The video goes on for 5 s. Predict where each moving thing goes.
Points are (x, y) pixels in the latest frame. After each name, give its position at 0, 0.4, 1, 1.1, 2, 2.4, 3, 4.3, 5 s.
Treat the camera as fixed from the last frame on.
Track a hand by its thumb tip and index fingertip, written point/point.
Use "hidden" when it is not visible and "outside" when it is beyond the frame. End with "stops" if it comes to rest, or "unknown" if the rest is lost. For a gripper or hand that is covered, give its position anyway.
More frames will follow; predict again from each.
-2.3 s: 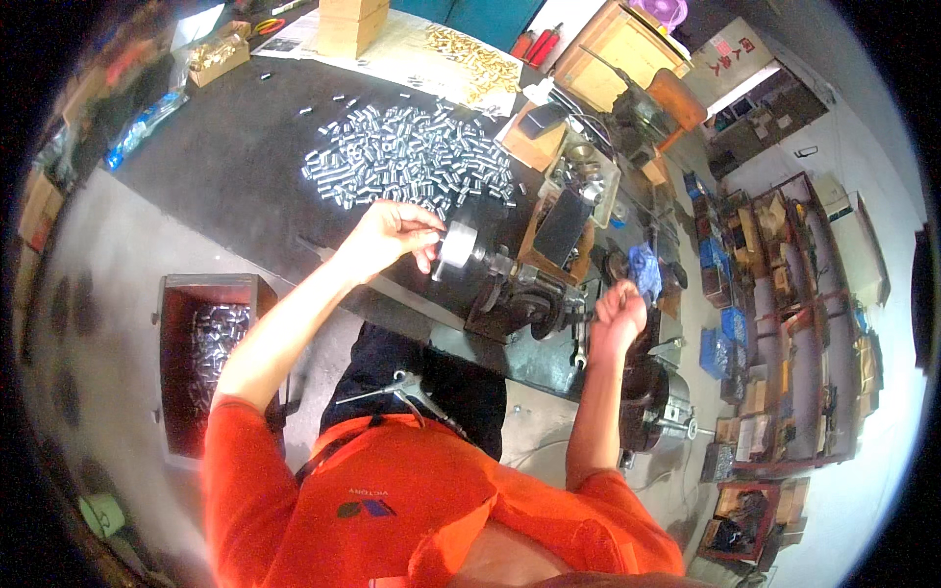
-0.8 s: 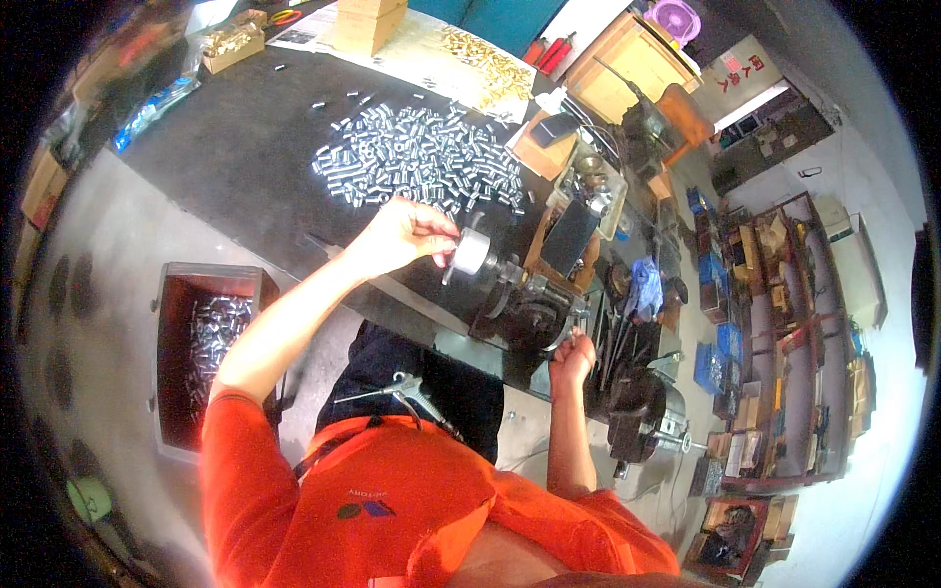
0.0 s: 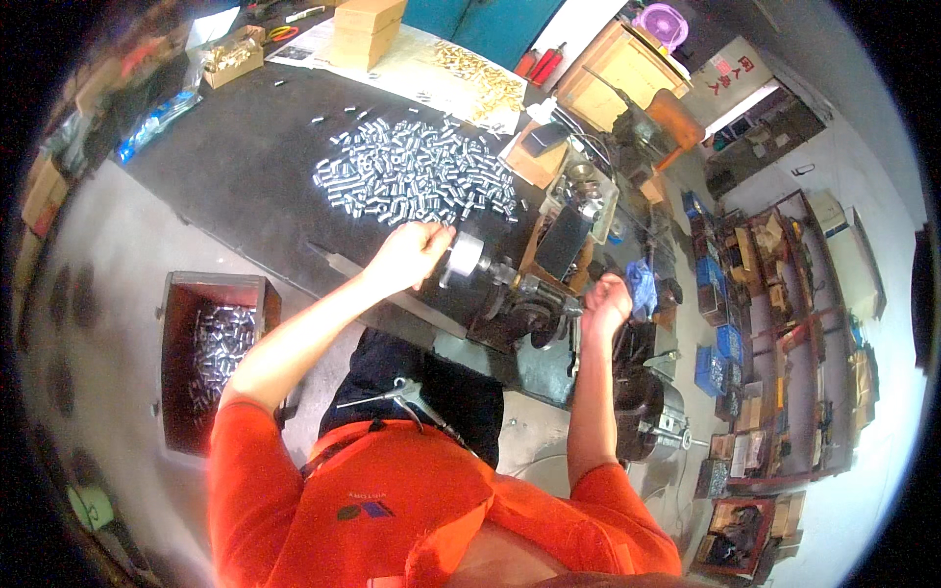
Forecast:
small silver metal sleeve: (450, 248) (444, 251) (398, 246) (323, 270) hidden hidden hidden hidden hidden
small silver metal sleeve: hidden hidden hidden hidden hidden (354, 219) (446, 249) stops
left hand: (452, 233)/(441, 256) (445, 233)/(433, 262) (388, 239)/(379, 258) (317, 264)/(308, 284) (358, 211)/(349, 212) (351, 224)/(348, 221) (435, 247)/(444, 241) (442, 252)/(450, 245) (444, 246)/(447, 244)
right hand: (610, 281)/(603, 280) (574, 335)/(571, 336) (623, 335)/(611, 339) (594, 348)/(585, 351) (575, 331)/(568, 331) (572, 332)/(565, 331) (574, 334)/(567, 331) (600, 344)/(594, 346) (584, 299)/(576, 301)

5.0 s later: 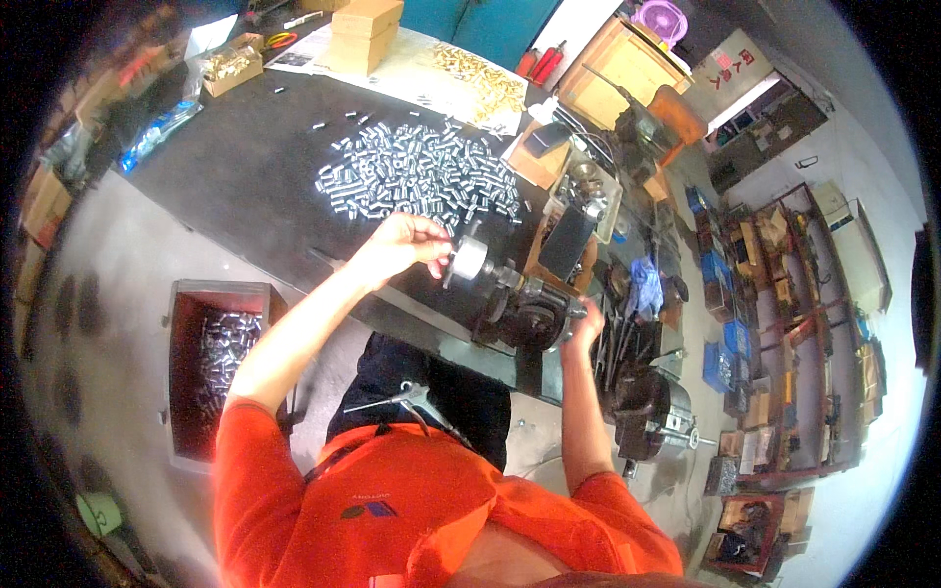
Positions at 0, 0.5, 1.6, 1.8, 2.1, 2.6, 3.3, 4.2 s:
small silver metal sleeve: hidden hidden hidden hidden (352, 228) (452, 253) stops
left hand: (449, 250)/(452, 247) (450, 253)/(455, 249) (355, 199)/(340, 198) (355, 206)/(349, 200) (352, 231)/(349, 226) (446, 249)/(452, 245) stops
right hand: (591, 300)/(583, 302) (601, 349)/(594, 352) (586, 307)/(578, 305) (583, 322)/(576, 322) (580, 332)/(573, 330) (581, 335)/(575, 331) (621, 289)/(616, 285) (631, 299)/(624, 295)

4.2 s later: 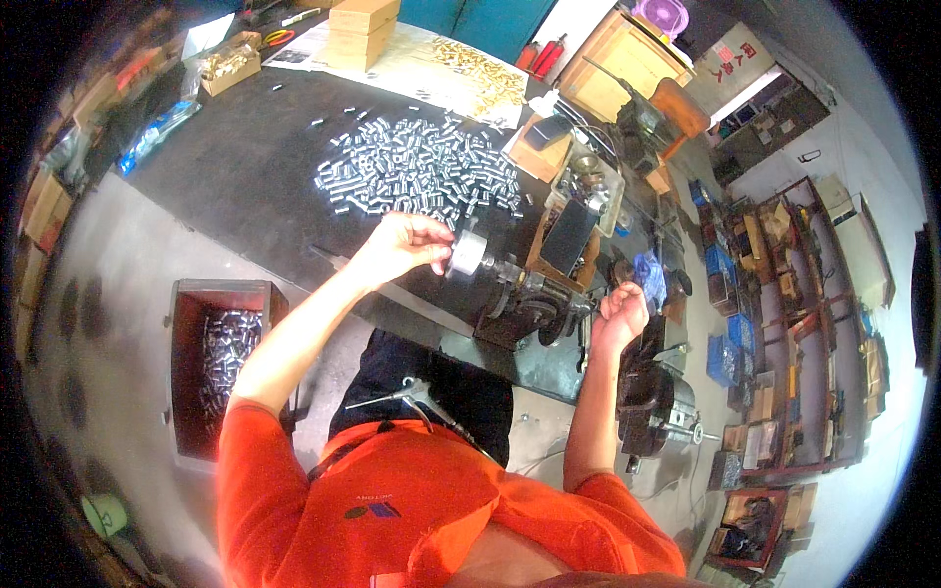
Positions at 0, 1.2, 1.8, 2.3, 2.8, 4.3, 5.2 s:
left hand: (445, 249)/(452, 241) (443, 235)/(437, 259) (253, 310)/(258, 325) (345, 212)/(340, 205) (332, 213)/(326, 208) (446, 247)/(451, 242) (446, 252)/(453, 243)
right hand: (632, 291)/(626, 287) (606, 344)/(596, 347) (632, 333)/(619, 337) (586, 311)/(579, 310) (582, 325)/(577, 323) (610, 341)/(602, 342) (623, 328)/(613, 334)

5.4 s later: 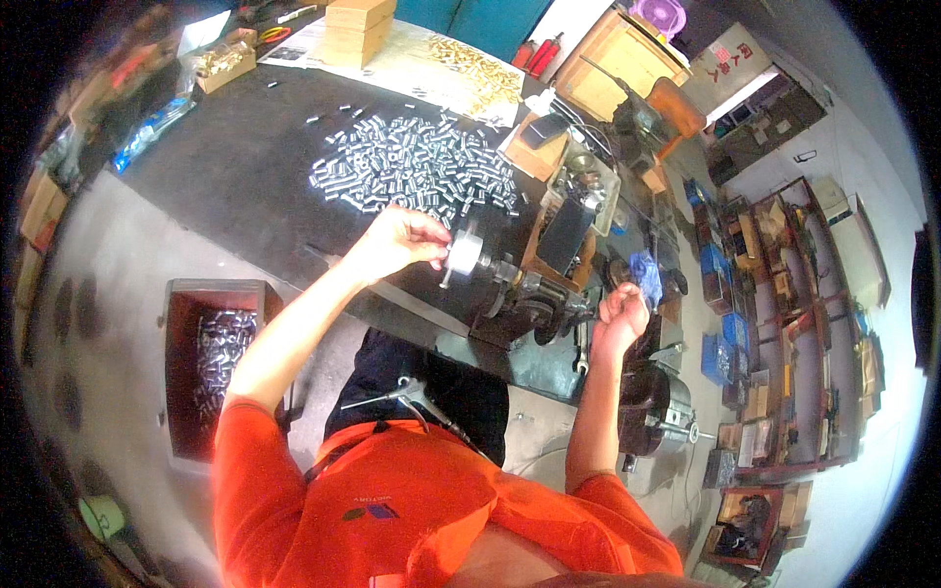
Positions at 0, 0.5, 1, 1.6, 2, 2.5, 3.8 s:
small silver metal sleeve: (448, 247) (446, 248) (442, 246) (389, 260) hidden hidden hidden
left hand: (443, 250)/(449, 243) (443, 245)/(445, 248) (436, 240)/(440, 237) (378, 255)/(380, 254) (238, 341)/(236, 344) (354, 220)/(353, 207) (443, 244)/(448, 239)
right hand: (633, 292)/(623, 292) (599, 338)/(590, 343) (628, 294)/(621, 295) (608, 280)/(600, 278) (601, 343)/(590, 345) (577, 318)/(572, 318) (588, 342)/(580, 342)

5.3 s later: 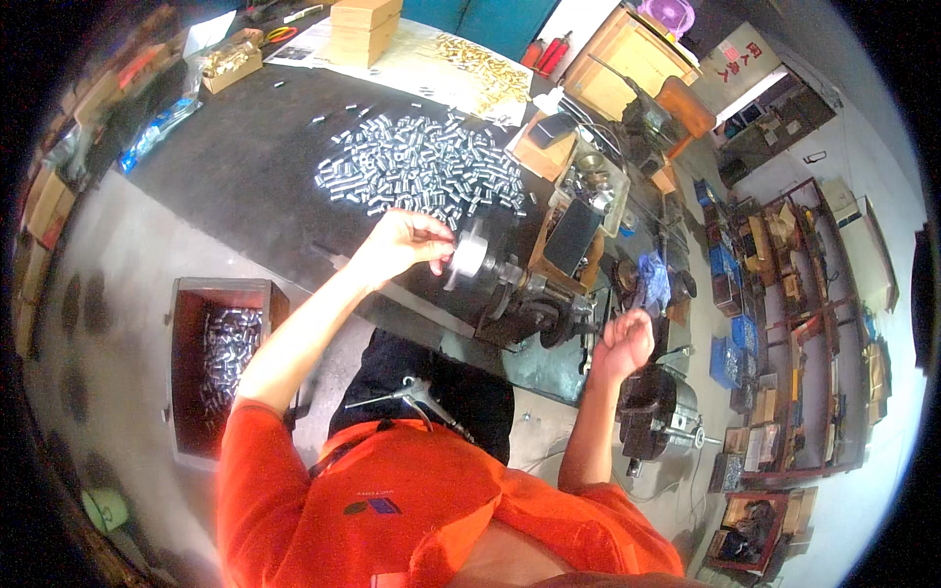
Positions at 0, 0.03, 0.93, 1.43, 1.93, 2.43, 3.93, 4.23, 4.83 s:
small silver metal sleeve: hidden hidden hidden hidden hidden (371, 229) (457, 246) stops
left hand: (448, 248)/(453, 243) (448, 248)/(453, 243) (453, 238)/(453, 243) (278, 305)/(279, 305) (360, 227)/(357, 217) (368, 233)/(362, 227) (450, 246)/(457, 242) stops
right hand: (640, 317)/(631, 316) (638, 327)/(629, 327) (603, 344)/(592, 346) (642, 323)/(630, 324) (589, 314)/(581, 313) (585, 331)/(580, 329) (622, 284)/(616, 280) (589, 337)/(585, 336) (646, 312)/(634, 310)

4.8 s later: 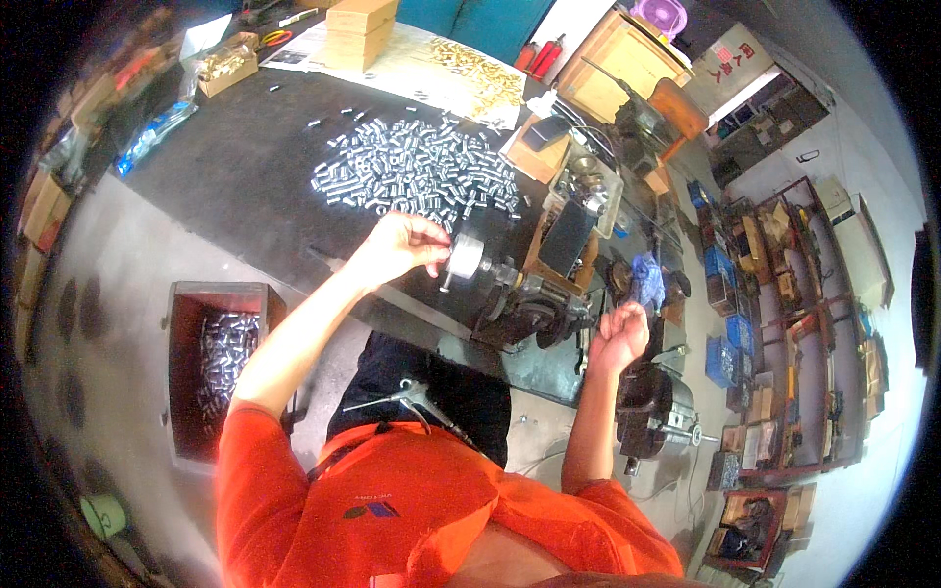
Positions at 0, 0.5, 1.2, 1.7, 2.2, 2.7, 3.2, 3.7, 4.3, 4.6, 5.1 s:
small silver metal sleeve: hidden hidden hidden hidden (393, 213) (379, 214) (449, 250) stops
left hand: (445, 252)/(450, 246) (444, 245)/(447, 243) (437, 239)/(438, 240) (249, 339)/(248, 341) (391, 221)/(390, 219) (387, 225)/(390, 222) (440, 248)/(449, 243) (443, 250)/(451, 246) (444, 251)/(450, 245) (445, 252)/(450, 247) (449, 241)/(452, 241)
right hand: (640, 311)/(628, 310) (597, 291)/(591, 289) (592, 294)/(583, 299) (598, 343)/(588, 347) (582, 310)/(575, 309) (579, 330)/(573, 328) (585, 338)/(578, 337) (633, 293)/(624, 292) (619, 339)/(610, 341) (636, 319)/(626, 320) (594, 285)/(587, 285)

